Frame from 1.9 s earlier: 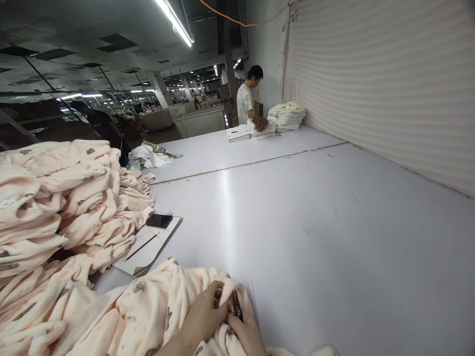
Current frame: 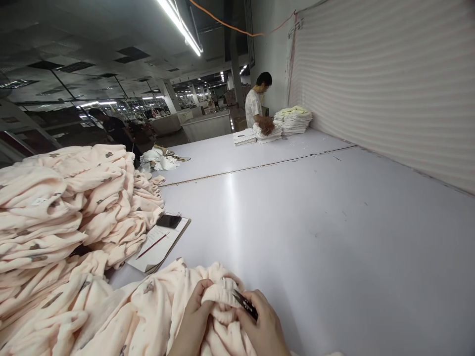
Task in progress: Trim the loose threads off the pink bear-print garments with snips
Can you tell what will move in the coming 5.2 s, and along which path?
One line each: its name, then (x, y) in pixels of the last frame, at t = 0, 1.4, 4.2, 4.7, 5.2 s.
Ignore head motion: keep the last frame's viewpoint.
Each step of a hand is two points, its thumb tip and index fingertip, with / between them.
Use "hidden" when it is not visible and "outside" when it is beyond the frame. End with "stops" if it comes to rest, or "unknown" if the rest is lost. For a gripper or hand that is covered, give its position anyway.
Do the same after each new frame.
black thread snips: (246, 305) (242, 352) hidden (271, 309) (255, 296)
pink bear-print garment: (169, 311) (171, 325) (183, 301) (189, 305) (174, 315)
left hand: (218, 299)/(215, 290) (230, 305)/(226, 293) (245, 317)/(241, 321) (237, 306)/(243, 299) unknown
right hand: (242, 306)/(239, 299) (231, 343)/(228, 346) unknown

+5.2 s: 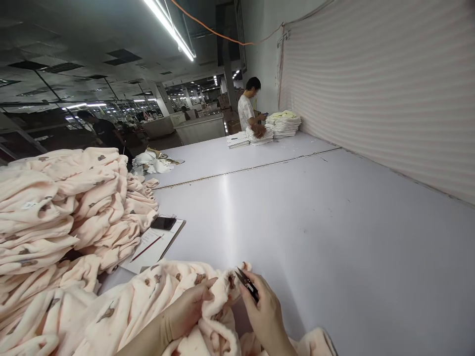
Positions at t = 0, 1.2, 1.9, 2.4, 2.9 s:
black thread snips: (248, 285) (248, 286) (225, 294) (244, 293) (239, 324)
pink bear-print garment: (172, 305) (162, 311) (165, 303) (172, 300) (170, 305)
right hand: (243, 287)/(241, 274) (240, 287)/(236, 277) (221, 295)/(213, 290) (237, 294)/(232, 297) (230, 320)/(232, 309)

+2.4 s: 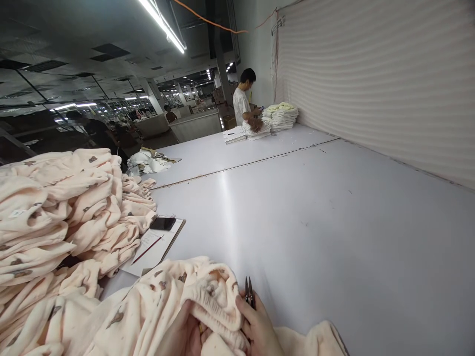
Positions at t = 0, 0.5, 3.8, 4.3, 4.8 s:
black thread snips: (249, 293) (245, 325) hidden (130, 271) (140, 265)
red pencil: (147, 249) (147, 249) (147, 249) (156, 239) (160, 235)
left hand: (201, 298)/(207, 283) (220, 294)/(221, 297) unknown
right hand: (242, 295)/(237, 297) (236, 321)/(237, 310) (128, 268)/(130, 265) (156, 232)/(155, 228) (147, 239)/(150, 242)

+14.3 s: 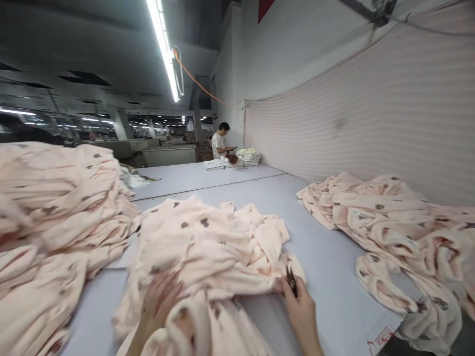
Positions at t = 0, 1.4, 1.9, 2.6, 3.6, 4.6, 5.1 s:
black thread snips: (291, 281) outside outside outside outside outside outside
pink bear-print garment: (204, 328) outside outside outside outside outside outside
right hand: (279, 279)/(279, 280) outside outside outside outside outside outside

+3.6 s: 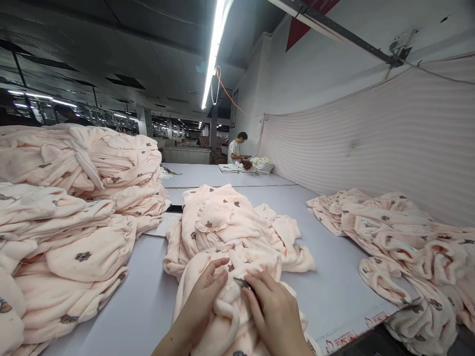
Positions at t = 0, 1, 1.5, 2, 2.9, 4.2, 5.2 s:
black thread snips: (246, 285) (314, 307) (291, 314) (287, 310) (268, 302) (310, 300) (295, 340)
pink bear-print garment: (232, 302) (231, 295) (243, 304) (244, 305) (238, 304) (241, 309) (240, 315)
left hand: (229, 269)/(229, 260) (212, 225)/(226, 233) (272, 297)/(275, 304) (264, 296)/(267, 298) (244, 286)/(259, 294) (270, 281)/(268, 275) (266, 318)/(269, 324)
right hand: (252, 290)/(245, 281) (304, 301)/(301, 289) (281, 308)/(281, 308) (278, 307)/(269, 301) (266, 305)/(258, 294) (317, 306)/(302, 309) (289, 343)/(283, 331)

